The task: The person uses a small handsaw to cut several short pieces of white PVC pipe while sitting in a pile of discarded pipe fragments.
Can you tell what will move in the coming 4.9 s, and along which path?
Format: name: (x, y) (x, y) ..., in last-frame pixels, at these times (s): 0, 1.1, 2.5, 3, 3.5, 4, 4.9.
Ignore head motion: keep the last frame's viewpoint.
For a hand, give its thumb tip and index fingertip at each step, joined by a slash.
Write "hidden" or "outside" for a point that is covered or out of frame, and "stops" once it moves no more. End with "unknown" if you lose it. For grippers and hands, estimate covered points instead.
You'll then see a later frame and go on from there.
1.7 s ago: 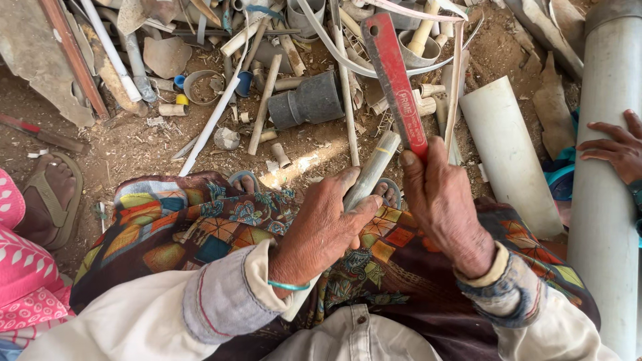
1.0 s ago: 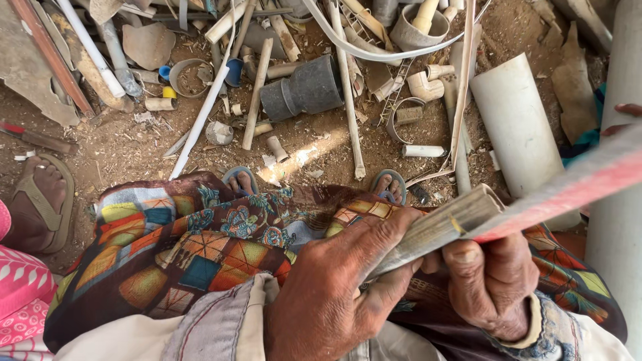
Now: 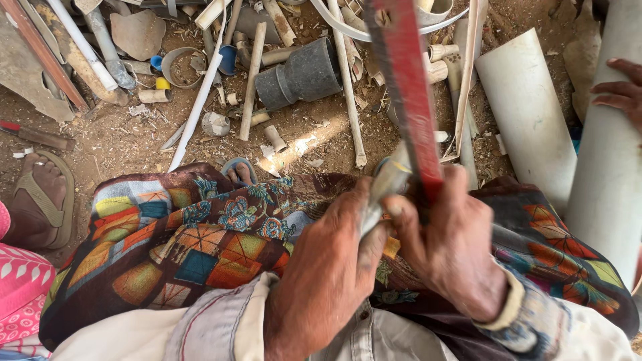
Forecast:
red-bladed handsaw: (428, 170) (420, 163) (413, 142) (402, 157) (389, 163) (392, 68) (352, 14)
grey-white PVC pipe: (363, 226) (360, 213) (357, 206) (359, 203) (353, 194) (341, 103) (313, 69)
left hand: (382, 229)/(364, 183) (377, 217)/(357, 171) (368, 212)/(350, 167) (367, 214)/(350, 169) (355, 209)/(339, 172) (348, 118)/(344, 100) (336, 64)/(328, 60)
right hand: (389, 200)/(424, 190) (373, 187)/(418, 164) (408, 159)/(401, 170) (375, 180)/(413, 173) (362, 175)/(393, 178) (361, 98)/(398, 80) (348, 32)/(370, 38)

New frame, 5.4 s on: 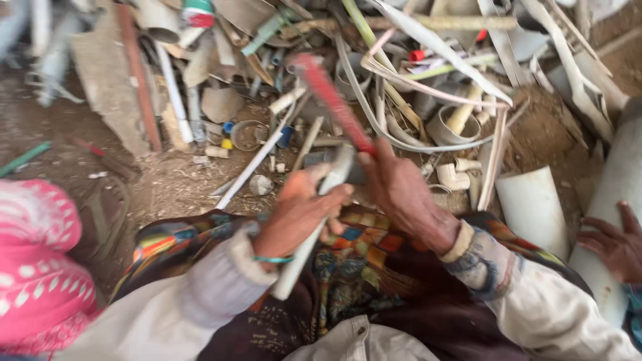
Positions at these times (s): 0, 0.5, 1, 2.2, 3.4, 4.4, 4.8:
red-bladed handsaw: (363, 143) (353, 153) (331, 134) (317, 139) (317, 163) (312, 161) (402, 110)
grey-white PVC pipe: (314, 221) (313, 208) (301, 210) (304, 210) (310, 194) (299, 189) (342, 187)
left hand: (350, 188)/(342, 165) (340, 190)/(328, 176) (326, 196)/(324, 187) (329, 193)/(328, 185) (326, 194)/(322, 180) (330, 181)/(329, 172) (366, 188)/(351, 169)
right hand: (363, 159)/(374, 161) (356, 168)/(370, 160) (343, 177)/(353, 152) (335, 161)/(344, 154) (348, 167)/(351, 163) (328, 189)/(328, 177) (397, 145)/(387, 152)

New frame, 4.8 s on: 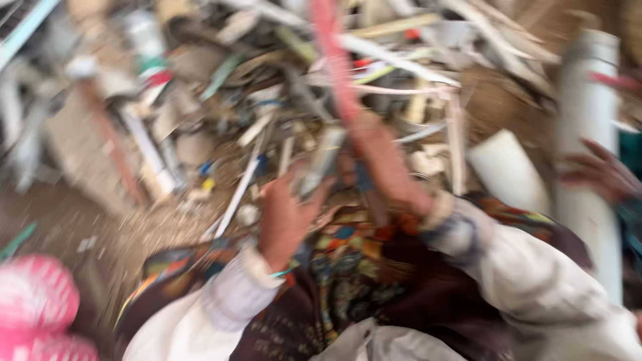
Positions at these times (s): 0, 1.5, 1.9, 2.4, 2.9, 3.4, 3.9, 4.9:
red-bladed handsaw: (349, 112) (451, 103) (438, 100) (353, 111) (337, 176) (327, 193) (276, 240) (267, 240)
grey-white PVC pipe: (308, 186) (365, 136) (373, 144) (299, 165) (253, 191) (234, 247) (186, 289) (181, 324)
left hand: (329, 183)/(314, 169) (303, 200)/(274, 175) (337, 228)/(307, 188) (321, 166)/(324, 155) (259, 179)/(262, 172) (206, 228)/(233, 221) (152, 318)/(201, 271) outside/(194, 325)
right hand: (350, 142)/(344, 152) (484, 82)/(445, 102) (463, 74)/(438, 104) (344, 125)/(341, 131) (343, 179)/(326, 182) (321, 193)/(320, 197) (284, 267)/(292, 260) (285, 266)/(287, 258)

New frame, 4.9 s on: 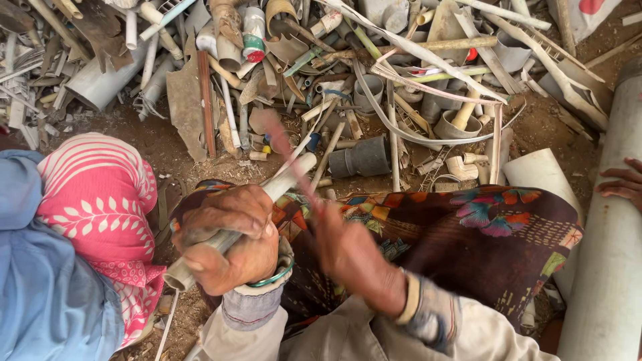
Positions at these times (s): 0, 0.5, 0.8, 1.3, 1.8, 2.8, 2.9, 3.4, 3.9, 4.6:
red-bladed handsaw: (312, 198) (304, 219) (314, 194) (313, 206) (310, 227) (354, 188) (368, 182) (370, 183) (311, 225) (316, 190)
grey-white PVC pipe: (244, 219) (242, 229) (247, 228) (248, 231) (248, 230) (269, 224) (271, 214) (288, 205) (267, 209) (264, 201)
left hand: (192, 267)/(251, 227) (177, 305)/(246, 254) (212, 293)/(261, 249) (199, 291)/(257, 252) (197, 287)/(257, 251) (232, 240)/(279, 228) (220, 235)/(274, 229) (201, 200)/(241, 210) (215, 229)/(243, 235) (194, 222)/(231, 228)
right hand: (322, 223)/(326, 218) (318, 236)/(319, 222) (323, 222)/(329, 215) (321, 226)/(330, 221) (315, 241)/(326, 234) (352, 199)/(347, 206) (362, 184)/(351, 194) (360, 193)/(365, 197) (325, 242)/(330, 228) (325, 218)/(333, 213)

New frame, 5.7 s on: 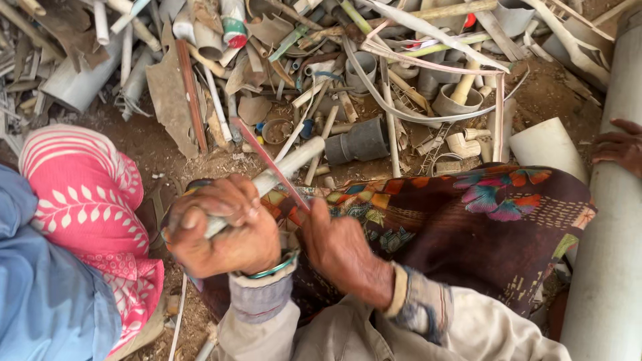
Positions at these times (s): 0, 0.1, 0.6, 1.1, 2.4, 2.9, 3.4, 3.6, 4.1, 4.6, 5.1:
red-bladed handsaw: (301, 203) (338, 169) (394, 156) (354, 173) hidden (344, 130) (426, 87) (437, 94) (456, 101) (456, 110) (456, 84)
grey-white PVC pipe: (258, 187) (262, 188) (305, 187) (270, 194) hidden hidden hidden hidden hidden hidden hidden
short cream PVC fitting: hidden hidden hidden hidden hidden hidden (332, 183) (332, 183) (332, 183) (332, 183) (341, 149)
long thin white plastic strip: (292, 139) (292, 139) (292, 139) (292, 139) (292, 139) (292, 139) (292, 139) (292, 139) (288, 128) (279, 126) (279, 126)
left hand: (191, 214)/(222, 212) (183, 218)/(220, 220) (178, 201)/(221, 197) (148, 238)/(226, 231) (52, 342)/(35, 329) (107, 204)/(107, 205) (281, 33)/(281, 22) (282, 111)/(281, 109) (293, 135)/(286, 127) (292, 164)/(288, 158) (337, 176)/(332, 175)
right hand: (317, 221)/(320, 209) (335, 189)/(335, 189) (383, 152)/(372, 159) (355, 205)/(356, 192) (332, 151)/(334, 148) (332, 136)/(339, 142) (413, 79)/(407, 88) (431, 90)/(419, 100) (461, 106)/(445, 115) (461, 110)/(440, 110) (451, 79)/(436, 86)

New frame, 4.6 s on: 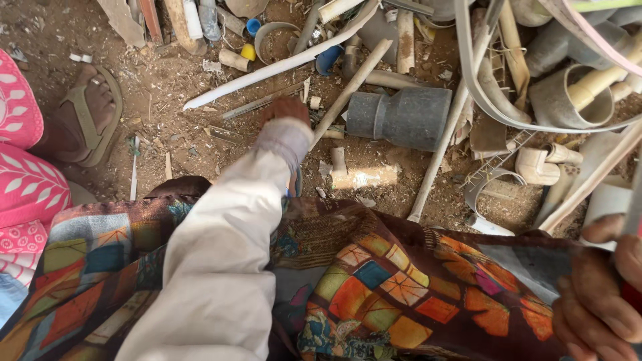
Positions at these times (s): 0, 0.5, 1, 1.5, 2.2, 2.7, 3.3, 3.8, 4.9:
red-bladed handsaw: (633, 251) outside (610, 287) (517, 295) outside outside (557, 353) (547, 302) (471, 237)
short cream PVC fitting: (338, 159) (369, 162) (488, 172) (376, 305) outside outside outside outside outside
left hand: (286, 119)/(281, 105) (345, 142)/(338, 138) (457, 163)/(472, 107) (361, 212)/(360, 169) (397, 359)/(399, 203) outside/(555, 322) outside/(439, 325) (435, 345)/(400, 284) (421, 309)/(398, 257)
right hand: (639, 245)/(597, 233) outside (591, 313)/(577, 305) (520, 332)/(528, 313) outside/(538, 349) outside outside/(501, 323) (516, 348)/(521, 328) (481, 275)/(489, 269)

